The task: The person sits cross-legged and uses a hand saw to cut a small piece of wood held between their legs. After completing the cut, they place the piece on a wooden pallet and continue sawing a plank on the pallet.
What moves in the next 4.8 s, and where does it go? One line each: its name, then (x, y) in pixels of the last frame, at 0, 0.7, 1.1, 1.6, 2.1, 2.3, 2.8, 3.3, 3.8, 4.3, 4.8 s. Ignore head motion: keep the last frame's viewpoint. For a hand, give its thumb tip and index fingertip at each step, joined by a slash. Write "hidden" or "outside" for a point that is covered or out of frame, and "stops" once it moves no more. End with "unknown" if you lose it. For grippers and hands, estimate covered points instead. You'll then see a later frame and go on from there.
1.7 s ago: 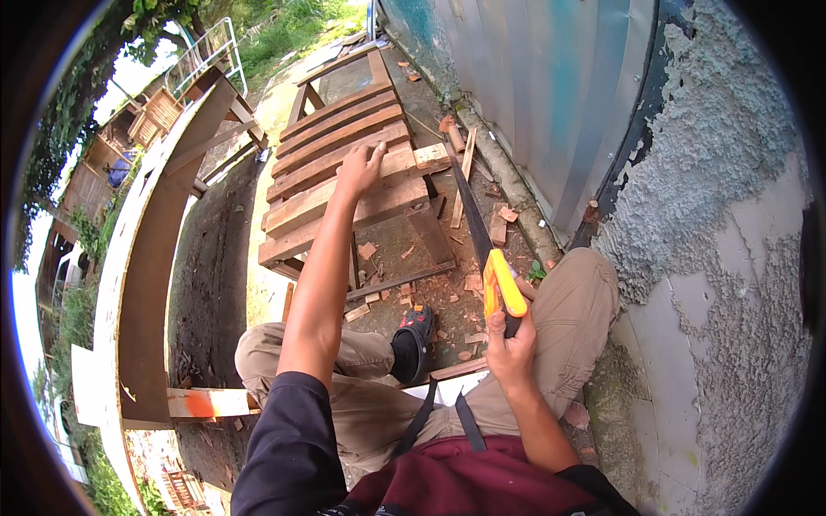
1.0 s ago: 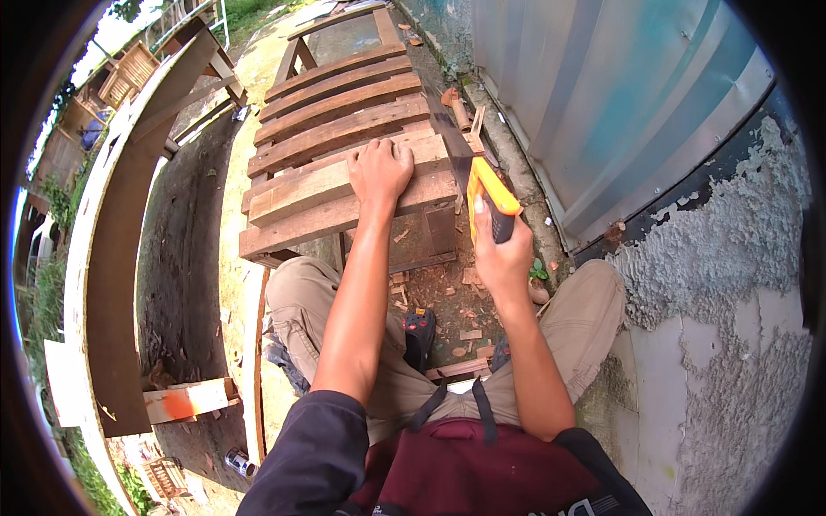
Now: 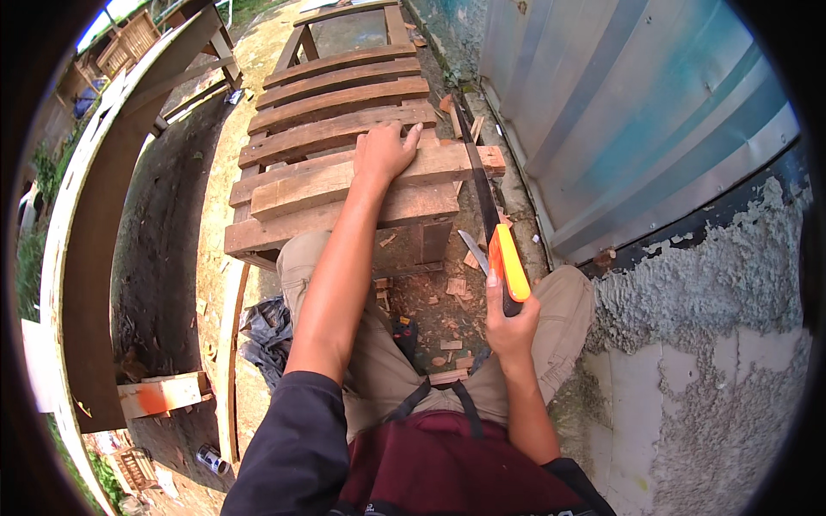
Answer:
hand saw with yellow-orange handle: (492, 219) (481, 238) (477, 245) (481, 157) (484, 166) (479, 234) (476, 197) (479, 163) (481, 156) (481, 173) (485, 241)
right hand: (490, 276)/(491, 276) (476, 294)/(477, 301) (466, 307)/(471, 316) (478, 226)/(479, 238) (487, 235)/(485, 249) (479, 294)/(480, 300) (476, 261)/(477, 270) (477, 229)/(478, 240) (481, 222)/(481, 235) (480, 235)/(481, 246) (483, 294)/(482, 302)

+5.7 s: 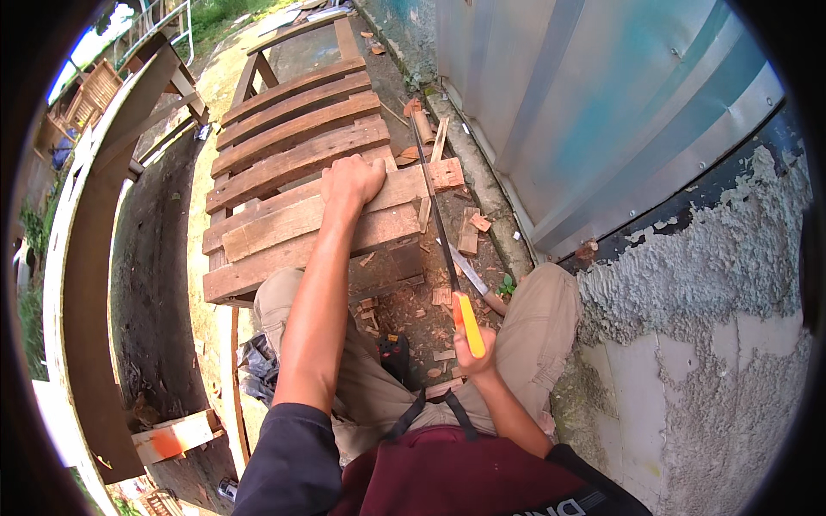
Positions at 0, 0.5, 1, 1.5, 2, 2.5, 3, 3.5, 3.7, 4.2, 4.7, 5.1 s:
hand saw with yellow-orange handle: (453, 276) (446, 261) (453, 257) (446, 255) (456, 259) (467, 309) (474, 322) (471, 318) (460, 233) (465, 295) (475, 330) (457, 275)
left hand: (378, 163)/(359, 170) (375, 160)/(358, 171) (394, 164)/(374, 161) (419, 188)/(388, 158) (424, 195)/(386, 164) (424, 198)/(385, 168) (423, 201)/(385, 174) (423, 199)/(385, 172) (425, 195)/(390, 167) (421, 202)/(387, 173) stops
right hand: (456, 335)/(458, 336) (453, 325)/(455, 328) (456, 312)/(459, 314) (444, 328)/(457, 293) (462, 319)/(465, 317) (474, 362)/(472, 360) (478, 374)/(476, 370) (475, 371)/(474, 370) (464, 294)/(464, 304) (472, 344)/(470, 346) (480, 383)/(480, 378) (459, 334)/(460, 336)

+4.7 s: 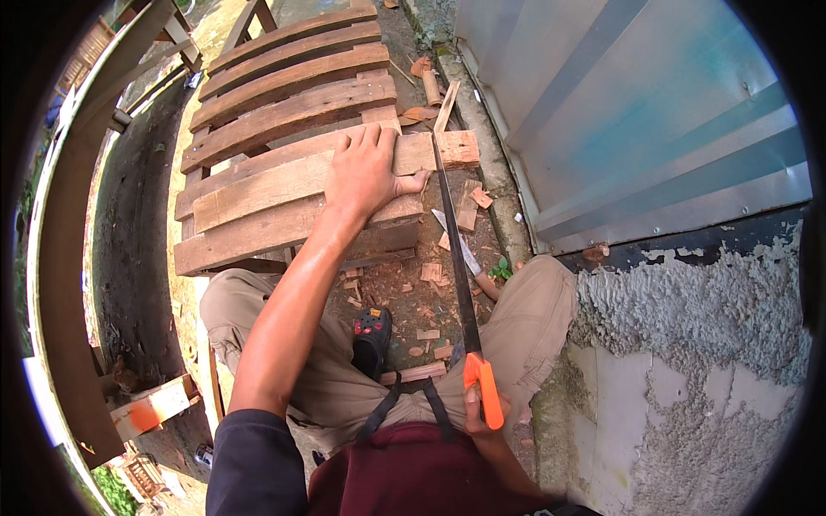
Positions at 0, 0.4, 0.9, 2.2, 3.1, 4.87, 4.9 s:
hand saw with yellow-orange handle: (469, 322) (458, 263) (453, 200) (462, 315) (452, 127) (430, 191) (431, 228)
right hand: (468, 381)/(468, 375) (453, 329)/(453, 330) (451, 270)/(450, 276) (463, 372)/(463, 360) (451, 211)/(451, 227) (429, 281)/(439, 271) (430, 315)/(440, 302)

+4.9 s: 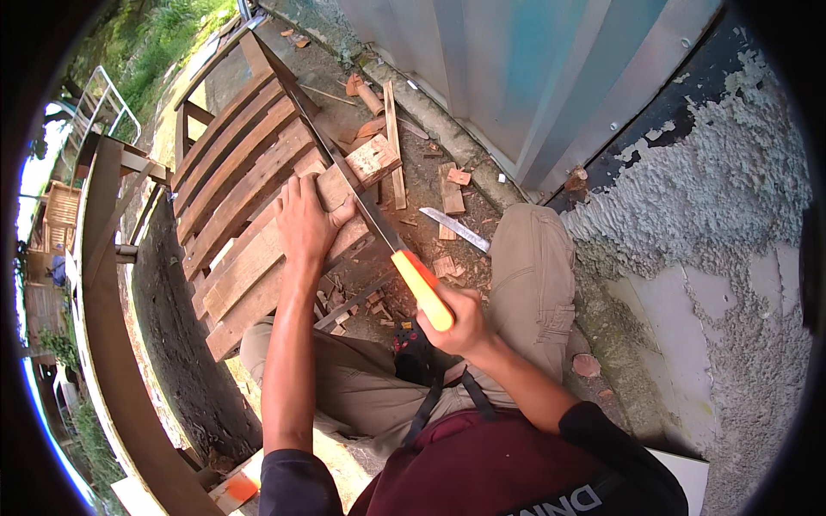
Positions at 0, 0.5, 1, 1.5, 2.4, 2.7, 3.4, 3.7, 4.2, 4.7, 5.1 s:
hand saw with yellow-orange handle: (387, 237) (336, 157) (351, 159) (346, 155) (457, 292) (349, 140) (439, 269) (371, 156) (429, 237) (458, 278) (441, 257)
loose light wooden plank: (296, 228) (293, 213) (295, 209) (294, 209) (293, 227) (290, 222) (293, 226) (296, 220) (293, 226) stops
left hand: (358, 200)/(311, 178) (360, 194)/(313, 173) (355, 192)/(313, 172) (360, 189)/(315, 173) (368, 193)/(325, 175) (370, 186)/(323, 169) (368, 192)/(325, 175) (369, 186)/(327, 168) stops
right hand: (421, 315)/(426, 299) (373, 231)/(380, 228) (387, 240)/(392, 240) (385, 239)/(389, 237) (474, 344)/(472, 335) (385, 212)/(390, 216) (461, 330)/(462, 326) (408, 229)/(411, 235) (453, 294)/(454, 295) (474, 326)/(468, 314) (462, 316)/(461, 310)

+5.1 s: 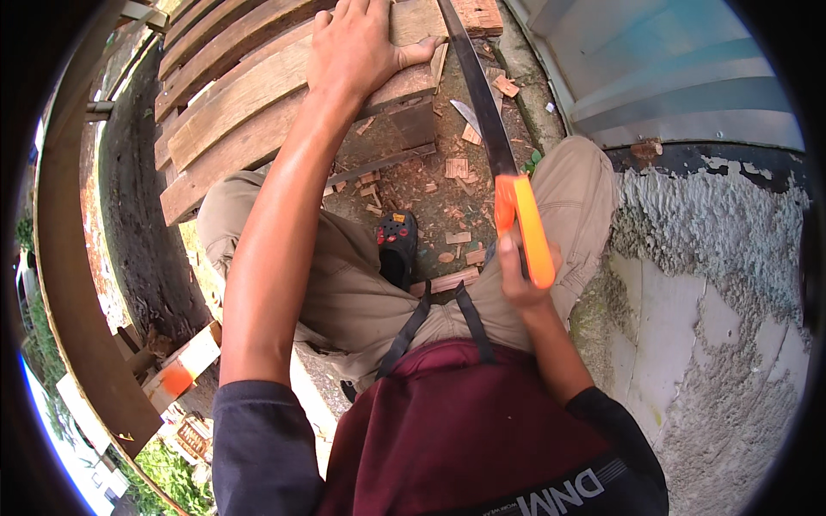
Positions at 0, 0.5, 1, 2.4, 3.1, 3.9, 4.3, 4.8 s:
hand saw with yellow-orange handle: (501, 157) (471, 47) (490, 139) (487, 54) (472, 44) (503, 208) (480, 114) (480, 99)
loose light wooden plank: (320, 67) (322, 59) (320, 56) (318, 49) (321, 55) (316, 65) stops
left hand: (432, 48)/(384, 9) (429, 41)/(383, 6) (427, 44)/(385, 8) (438, 35)/outside (445, 40)/(397, 3) (433, 49)/(385, 12) stops
right hand: (503, 233)/(501, 226) (468, 124)/(469, 127) (490, 220)/(490, 211) (493, 133)/(493, 152) (473, 135)/(476, 143) (502, 280)/(503, 271) (481, 199)/(484, 203) (483, 180)/(486, 189)

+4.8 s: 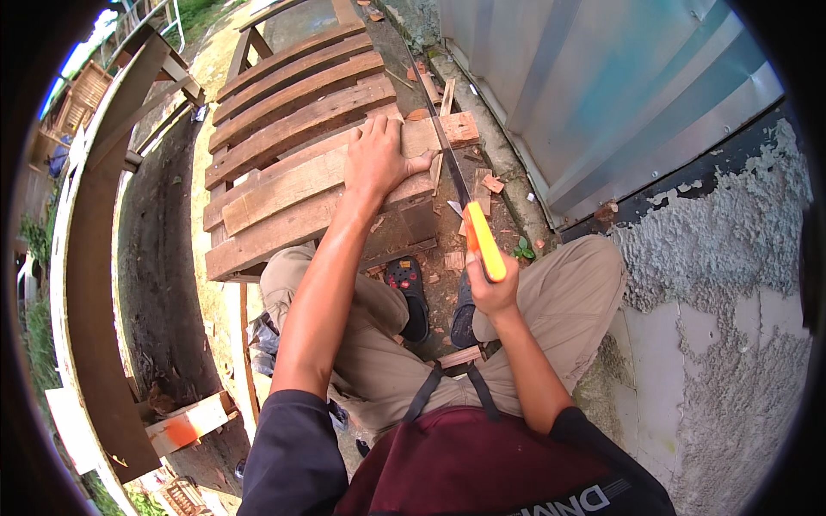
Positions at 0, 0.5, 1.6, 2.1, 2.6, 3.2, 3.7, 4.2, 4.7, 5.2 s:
hand saw with yellow-orange handle: (465, 196) (456, 159) (451, 152) (452, 148) (467, 187) (465, 195) (458, 171) (455, 162) (445, 135) (451, 143)
right hand: (471, 259)/(474, 266) (465, 226)/(467, 235) (461, 219)/(464, 229) (463, 219)/(466, 228) (476, 253)/(479, 264) (475, 261)/(474, 260) (469, 241)/(470, 246) (463, 233)/(466, 240) (458, 194)/(460, 206) (457, 206)/(459, 217)

